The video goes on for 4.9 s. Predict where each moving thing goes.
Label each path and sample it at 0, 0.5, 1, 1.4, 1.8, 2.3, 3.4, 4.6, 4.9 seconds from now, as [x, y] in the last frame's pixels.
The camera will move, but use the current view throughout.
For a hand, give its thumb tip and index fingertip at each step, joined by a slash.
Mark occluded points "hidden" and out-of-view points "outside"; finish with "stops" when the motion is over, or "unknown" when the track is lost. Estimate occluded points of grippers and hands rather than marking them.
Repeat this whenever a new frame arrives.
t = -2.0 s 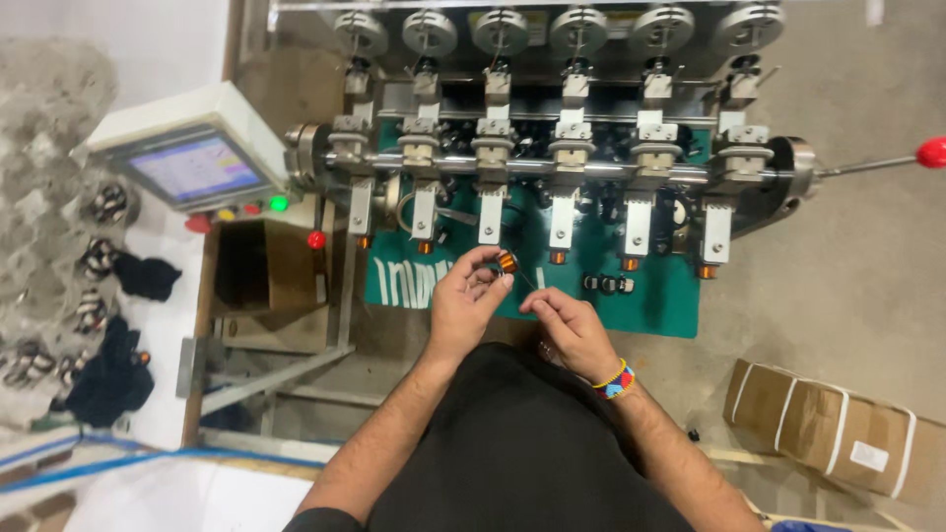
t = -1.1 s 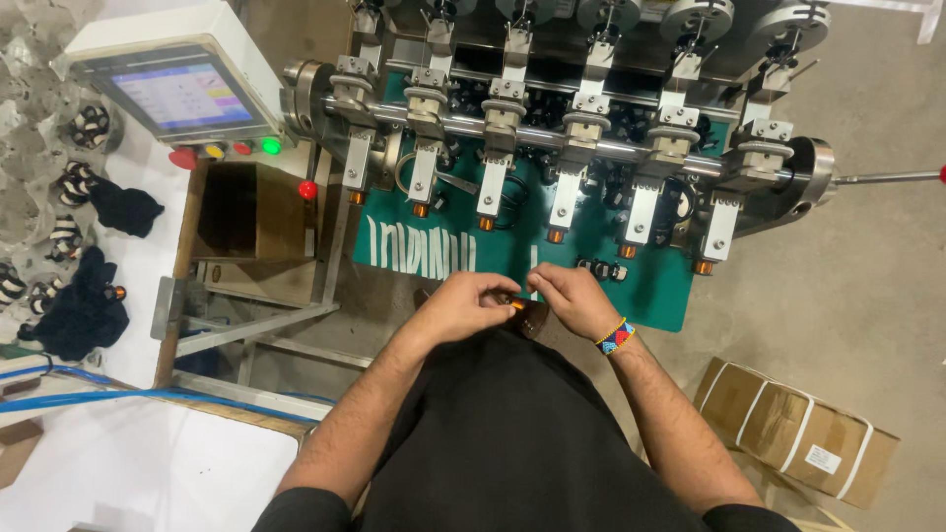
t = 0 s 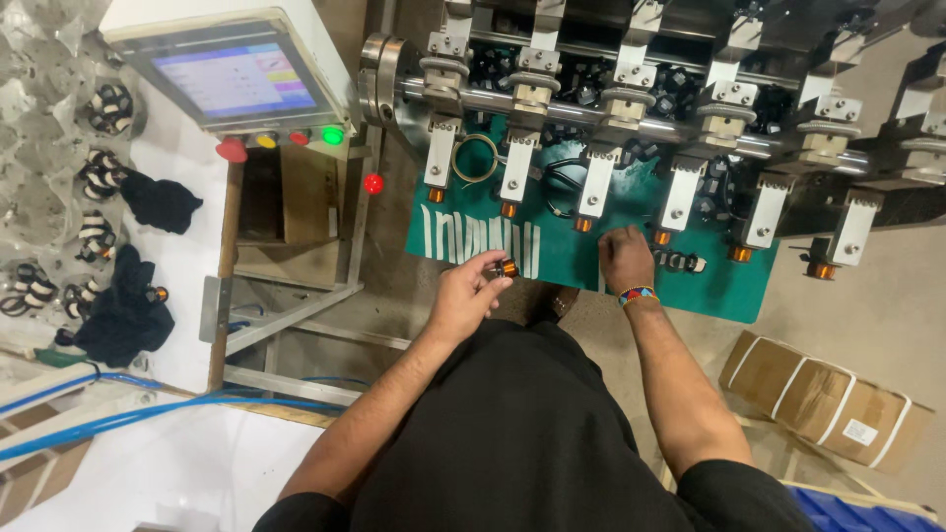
small copper coil on black bobbin: [506, 269] [571, 265] [580, 267] [586, 298] [539, 289] [542, 295] [681, 240] stops
white tape strip: [602, 270] [575, 269] [585, 288] [584, 297] [545, 274] [546, 295] hidden hidden hidden
left hand: [506, 284]/[503, 257] [567, 281]/[586, 242] [584, 284]/[588, 255] [563, 289]/[584, 287] [537, 302]/[549, 278] [542, 308]/[554, 280] [520, 176]/[512, 173] [560, 265]/[580, 266] [575, 300]/[576, 260]
right hand: [598, 237]/[602, 238] [582, 277]/[591, 258] [596, 315]/[589, 319] [600, 292]/[606, 285] [564, 291]/[562, 268] [558, 289]/[560, 286] [613, 313]/[622, 310] [580, 288]/[599, 262] [626, 292]/[590, 228]

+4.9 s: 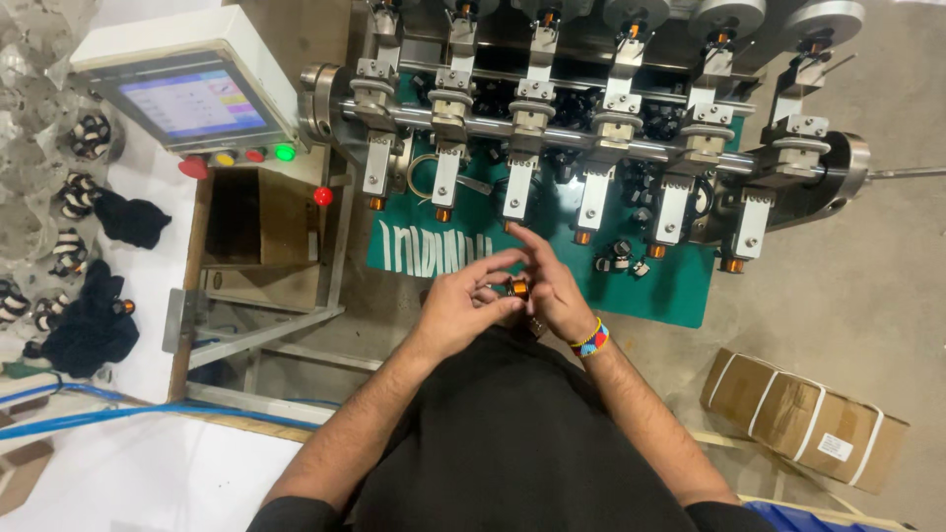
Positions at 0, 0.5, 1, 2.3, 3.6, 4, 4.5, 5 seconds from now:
small copper coil on black bobbin: [517, 288] [493, 280] [461, 285] [440, 275] [436, 274] [490, 280] [541, 313] [555, 322]
white tape strip: [489, 248] [489, 248] [489, 248] [489, 248] [468, 289] [497, 284] [548, 302] [560, 322]
left hand: [510, 301]/[512, 265] [486, 290]/[496, 265] [456, 293]/[465, 269] [446, 287]/[437, 261] [452, 284]/[459, 257] [477, 279]/[494, 275] [548, 327]/[554, 302] [557, 337]/[560, 308]
right hand: [539, 285]/[514, 232] [511, 277]/[507, 282] [480, 273]/[482, 274] [485, 249]/[496, 225] [474, 316]/[469, 321] [505, 283]/[505, 277] [559, 314]/[553, 295] [564, 315]/[567, 312]

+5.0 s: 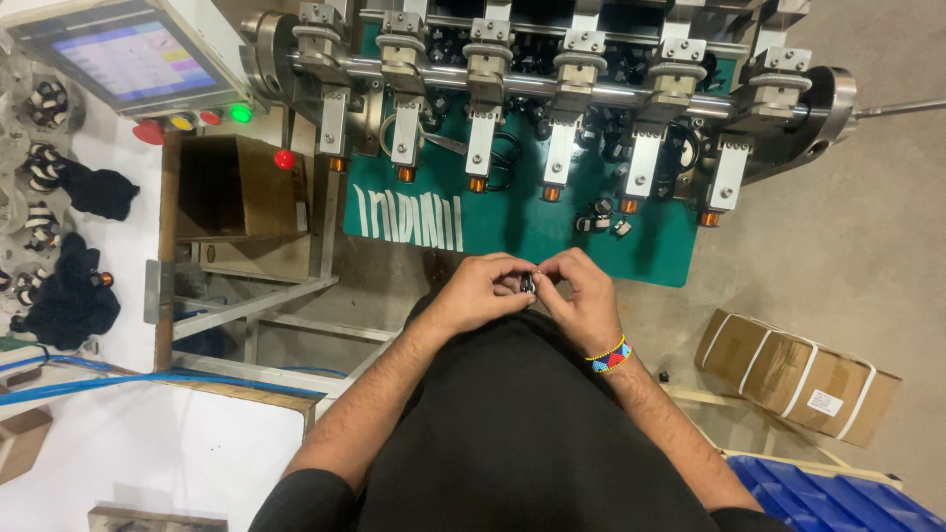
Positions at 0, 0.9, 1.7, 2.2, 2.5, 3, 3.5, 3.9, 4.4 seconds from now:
small copper coil on black bobbin: [528, 282] [622, 243] hidden hidden hidden hidden hidden hidden hidden
bunch of taped black coils: [602, 223] [602, 223] [602, 223] [600, 214] [604, 212] [332, 330] [201, 484] hidden hidden
black-handled scissors: [488, 155] [488, 155] [488, 155] [488, 155] [488, 155] [488, 155] [488, 155] [485, 145] [533, 174]
left hand: [530, 298]/[534, 268] [485, 237]/[470, 202] [491, 270]/[474, 279] [424, 309]/[417, 316] [408, 320]/[405, 329] [391, 360]/[394, 356] [370, 401]/[375, 398] [371, 348]/[384, 345] [468, 285]/[472, 289]
right hand: [536, 275]/[539, 271] [596, 252]/[622, 247] [588, 245]/[633, 217] [571, 224]/[587, 196] [574, 212]/[592, 197] [348, 344]/[342, 321] [260, 486]/[208, 485] [463, 170]/[458, 149] [533, 182]/[524, 156]

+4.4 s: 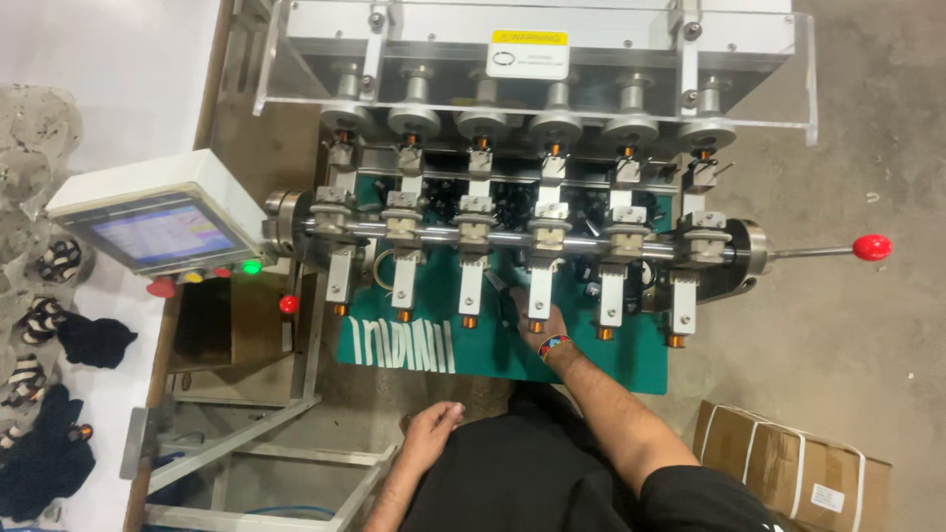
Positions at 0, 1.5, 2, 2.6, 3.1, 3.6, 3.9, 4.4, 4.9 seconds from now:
roll of white tape: [392, 269] [389, 273] [495, 375] [578, 416] [549, 429] [554, 409] [542, 420] [543, 403] [542, 405]
black-handled scissors: [513, 297] hidden hidden [630, 286] stops
left hand: [460, 405]/[463, 408] [403, 375]/[401, 371] [490, 383]/[477, 366] [578, 342]/[576, 339] [552, 415]/[542, 387] [561, 352]/[555, 330] [539, 411]/[531, 395] [546, 362]/[545, 328] [542, 344]/[539, 333]
right hand: [513, 305]/[503, 283] [400, 284]/[391, 270] [491, 393]/[495, 382] [580, 390]/[563, 405] [537, 416]/[540, 413] [552, 389]/[548, 408] [528, 408]/[532, 410] [536, 384]/[533, 398] [542, 382]/[528, 398]

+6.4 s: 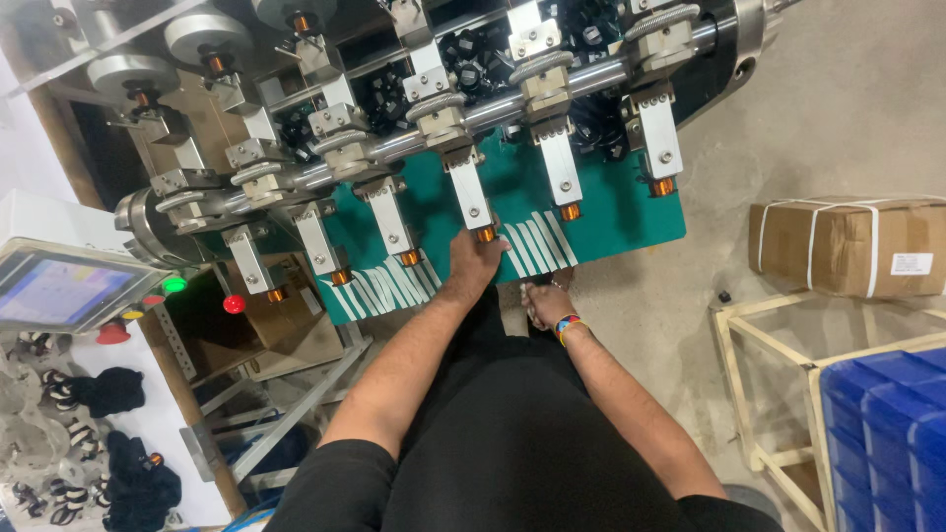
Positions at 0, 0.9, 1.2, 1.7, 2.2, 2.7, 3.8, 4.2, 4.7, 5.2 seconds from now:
roll of white tape: [529, 296] [505, 311] [507, 312] [488, 327] [491, 306] [488, 309] [478, 310] [474, 325] [473, 311] [458, 323]
left hand: [511, 235]/[498, 216] [497, 270]/[479, 237] [494, 255]/[482, 245] [485, 317]/[473, 299] [478, 262]/[459, 232] [472, 245]/[464, 233] [455, 287]/[443, 254] [463, 309]/[453, 283] [448, 247]/[445, 245] [453, 303]/[442, 294]
right hand: [512, 269]/[509, 297] [480, 300]/[490, 303] [498, 283]/[486, 300] [464, 318]/[470, 315] [477, 283]/[478, 300] [484, 284]/[475, 299] [469, 283]/[467, 305] [454, 329]/[462, 318] [467, 286]/[459, 300] [443, 322]/[445, 327]

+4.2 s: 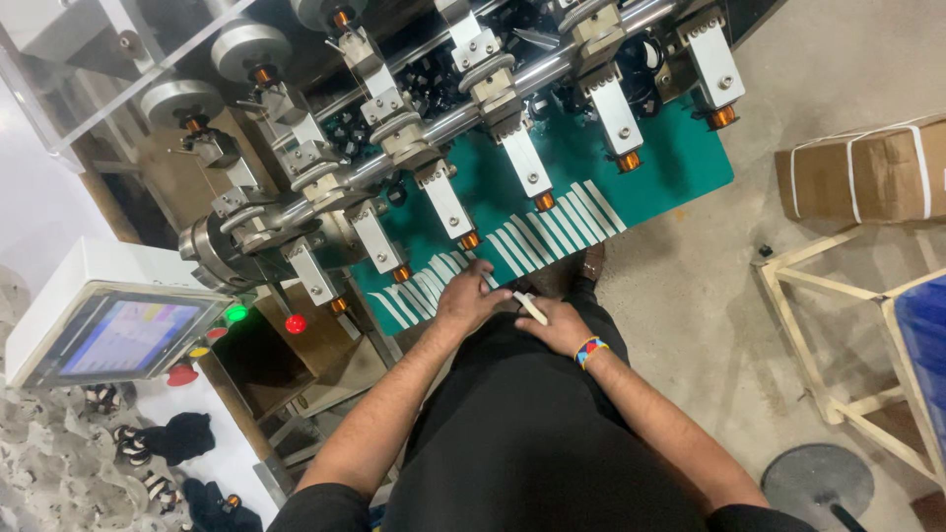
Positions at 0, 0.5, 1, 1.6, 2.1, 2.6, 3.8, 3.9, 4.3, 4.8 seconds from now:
roll of white tape: [531, 307] [525, 295] [515, 308] [525, 288] [387, 223] stops
left hand: [512, 297]/[496, 274] [487, 237]/[484, 236] [500, 293]/[486, 287] [469, 292]/[461, 284] [446, 356]/[442, 353] [525, 297]/[515, 300] outside outside outside outside
right hand: [509, 316]/[513, 306] [512, 272]/[506, 289] [496, 311]/[498, 317] [504, 305]/[508, 295] [487, 176]/[479, 135] [613, 84]/[596, 52] outside outside outside outside

